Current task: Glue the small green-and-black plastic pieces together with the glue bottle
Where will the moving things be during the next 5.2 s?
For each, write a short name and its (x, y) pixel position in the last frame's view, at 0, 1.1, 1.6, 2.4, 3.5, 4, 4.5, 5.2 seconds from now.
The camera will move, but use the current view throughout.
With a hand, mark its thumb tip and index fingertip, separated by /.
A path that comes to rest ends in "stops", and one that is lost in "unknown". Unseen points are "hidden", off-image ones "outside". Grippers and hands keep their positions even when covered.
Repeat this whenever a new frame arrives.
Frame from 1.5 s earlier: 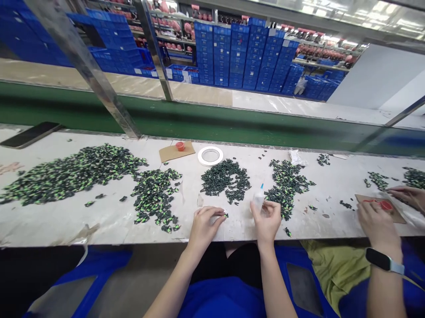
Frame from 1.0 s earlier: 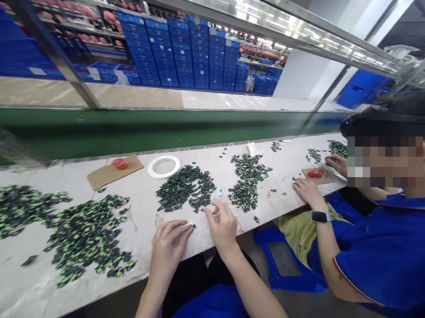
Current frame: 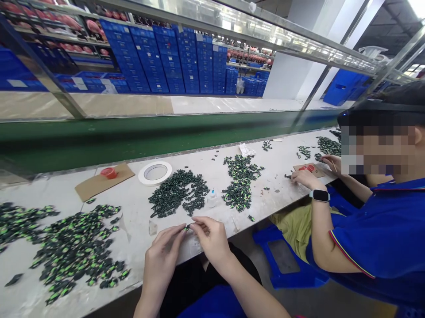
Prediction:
glue bottle with blue tip: (212, 199) (212, 199) (212, 199) (212, 199) (217, 196) (212, 210) (208, 213) (207, 212)
green-and-black plastic piece: (187, 227) (188, 226) (192, 226) (203, 228) hidden hidden hidden hidden
green-and-black plastic piece: hidden hidden hidden hidden (162, 218) (186, 225) stops
small dark plastic piece: (191, 224) (187, 225) (191, 225) (203, 227) hidden hidden hidden hidden
left hand: (184, 233)/(186, 228) (185, 228)/(191, 224) (190, 230)/(195, 225) (190, 232)/(189, 219) (158, 218)/(166, 218) (188, 228)/(188, 221) stops
right hand: (190, 224)/(185, 222) (189, 227)/(187, 228) (195, 229)/(191, 224) (208, 228)/(205, 224) (215, 201)/(219, 197) (211, 205)/(213, 210) (206, 208)/(210, 215) (206, 207)/(211, 215)

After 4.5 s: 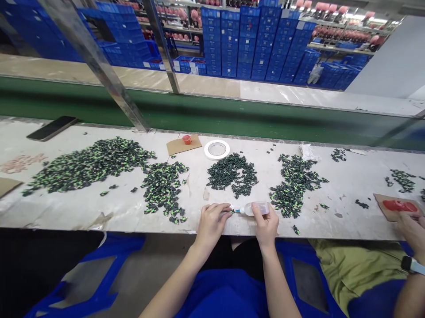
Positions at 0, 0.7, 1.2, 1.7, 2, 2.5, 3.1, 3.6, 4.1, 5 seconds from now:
glue bottle with blue tip: (254, 209) (254, 209) (256, 209) (257, 208) (264, 195) (259, 192) stops
green-and-black plastic piece: (231, 210) (232, 211) (233, 211) (232, 211) (232, 213) (231, 213) (232, 212) (234, 212) (236, 213) (257, 212)
small dark plastic piece: hidden hidden hidden hidden hidden hidden (240, 208) (236, 211) (237, 212) (258, 212)
left hand: (229, 213)/(232, 207) (229, 212)/(231, 208) (230, 213)/(232, 208) (230, 213)/(231, 208) (227, 211)/(231, 204) (208, 184)/(212, 185) (232, 212)/(234, 206) (229, 212)/(233, 211) (234, 215)/(236, 211) (227, 213)/(227, 202)
right hand: (254, 204)/(255, 211) (254, 203)/(255, 213) (256, 202)/(257, 212) (259, 202)/(259, 210) (258, 200)/(268, 200) (252, 200)/(268, 194) (243, 207)/(240, 208) (237, 211)/(235, 213) (239, 215)/(238, 216) (261, 213)/(259, 212)

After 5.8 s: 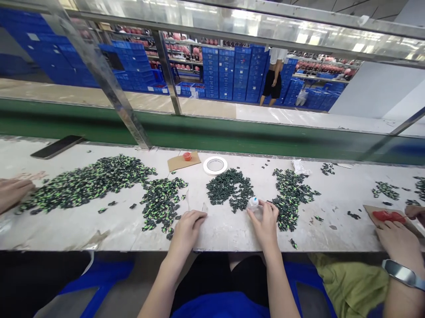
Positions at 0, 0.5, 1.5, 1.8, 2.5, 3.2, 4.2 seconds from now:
glue bottle with blue tip: (254, 205) (262, 208) (262, 216) (253, 218) (246, 215) (246, 214) (265, 209)
green-and-black plastic piece: hidden (213, 215) (224, 217) stops
left hand: (201, 217)/(206, 218) (212, 218)/(219, 209) (224, 218)/(228, 219) (223, 216)/(225, 216) (222, 216)/(224, 216) stops
right hand: (248, 208)/(254, 203) (256, 214)/(263, 211) (262, 214)/(259, 213) (253, 216)/(252, 219) (244, 212)/(244, 218) (244, 211)/(245, 217) (258, 211)/(267, 210)

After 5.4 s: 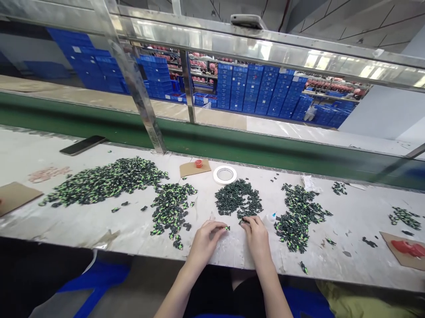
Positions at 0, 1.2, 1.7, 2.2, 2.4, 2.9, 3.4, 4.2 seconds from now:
glue bottle with blue tip: (270, 221) (270, 221) (270, 221) (270, 221) (270, 221) (268, 222) (262, 234) (255, 233)
green-and-black plastic piece: (228, 228) (237, 229) (242, 238) (252, 243) (286, 233) hidden hidden hidden
green-and-black plastic piece: hidden (207, 231) (207, 231) (207, 231) (207, 228) (217, 229) (231, 234) (232, 232)
small dark plastic piece: (241, 221) (238, 229) (242, 238) (253, 243) (287, 233) hidden hidden hidden
left hand: (224, 228)/(227, 228) (236, 232)/(239, 229) (240, 240)/(244, 238) (239, 243)/(242, 230) (211, 229)/(213, 223) (213, 229)/(217, 231) (227, 235)/(231, 229) (228, 233)/(229, 226)
right hand: (245, 222)/(239, 220) (240, 232)/(238, 232) (243, 241)/(245, 227) (256, 246)/(254, 240) (286, 235)/(286, 231) (260, 223)/(267, 218) (252, 238)/(258, 235) (252, 227)/(252, 233)

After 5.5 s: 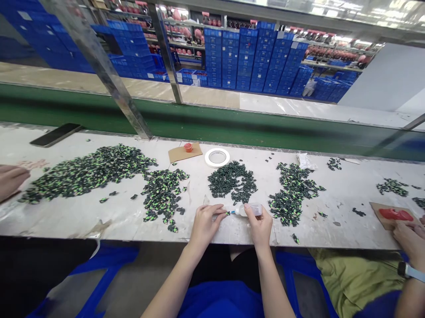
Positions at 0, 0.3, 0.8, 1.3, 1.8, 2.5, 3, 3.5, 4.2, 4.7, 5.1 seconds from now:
glue bottle with blue tip: (250, 210) (265, 209) (265, 198) (263, 196) (263, 196) (263, 196) (263, 196) (263, 196) (265, 202) (251, 211) (240, 208)
green-and-black plastic piece: (228, 213) (228, 213) (229, 213) (222, 209) (226, 209) (237, 219) (242, 225) hidden hidden hidden hidden
green-and-black plastic piece: hidden hidden hidden hidden hidden (200, 217) (200, 217) (205, 214) (211, 211) (219, 211) (218, 211)
small dark plastic piece: hidden hidden hidden (234, 204) (228, 208) (237, 217) (242, 223) hidden hidden hidden hidden
left hand: (225, 212)/(226, 207) (224, 213)/(226, 207) (225, 214)/(228, 213) (218, 211)/(222, 209) (223, 212)/(226, 209) (235, 221)/(239, 218) (240, 226)/(244, 223) (199, 213)/(206, 213) (215, 212)/(220, 205) (218, 213)/(222, 207) (216, 213)/(217, 209)
right hand: (246, 204)/(247, 212) (262, 205)/(262, 207) (258, 198)/(274, 196) (237, 202)/(233, 203) (230, 207)/(229, 210) (238, 220)/(241, 211) (241, 226)/(244, 219) (260, 204)/(272, 196) (258, 208)/(264, 206) (250, 206)/(248, 213) (239, 202)/(238, 211)

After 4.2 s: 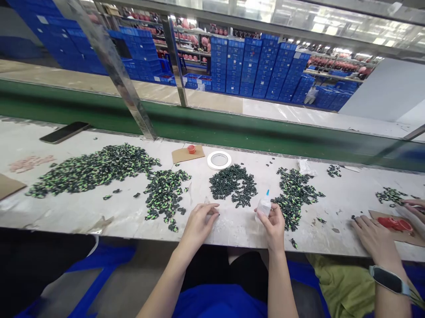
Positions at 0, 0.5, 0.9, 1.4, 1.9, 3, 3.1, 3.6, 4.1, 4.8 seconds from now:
glue bottle with blue tip: (264, 206) (251, 214) (240, 211) (239, 211) (241, 211) (261, 201) (262, 201) stops
green-and-black plastic piece: (211, 212) (219, 212) (219, 212) (219, 212) (219, 213) (219, 214) (220, 215) (220, 212) (221, 213) (227, 215)
small dark plastic piece: hidden hidden hidden hidden hidden hidden hidden hidden (244, 202) (229, 212)
left hand: (215, 214)/(221, 207) (217, 215)/(222, 209) (216, 215)/(217, 211) (216, 215)/(217, 212) (216, 215)/(217, 211) (216, 216)/(219, 212) (217, 216)/(219, 212) (216, 213)/(220, 213) (218, 214)/(222, 212) (225, 214)/(231, 212)
right hand: (258, 211)/(263, 209) (249, 209)/(248, 216) (239, 205)/(237, 214) (238, 205)/(236, 212) (239, 206)/(237, 212) (255, 205)/(263, 207) (256, 202)/(267, 204) (247, 205)/(241, 202) (245, 202)/(239, 203) (232, 217)/(227, 211)

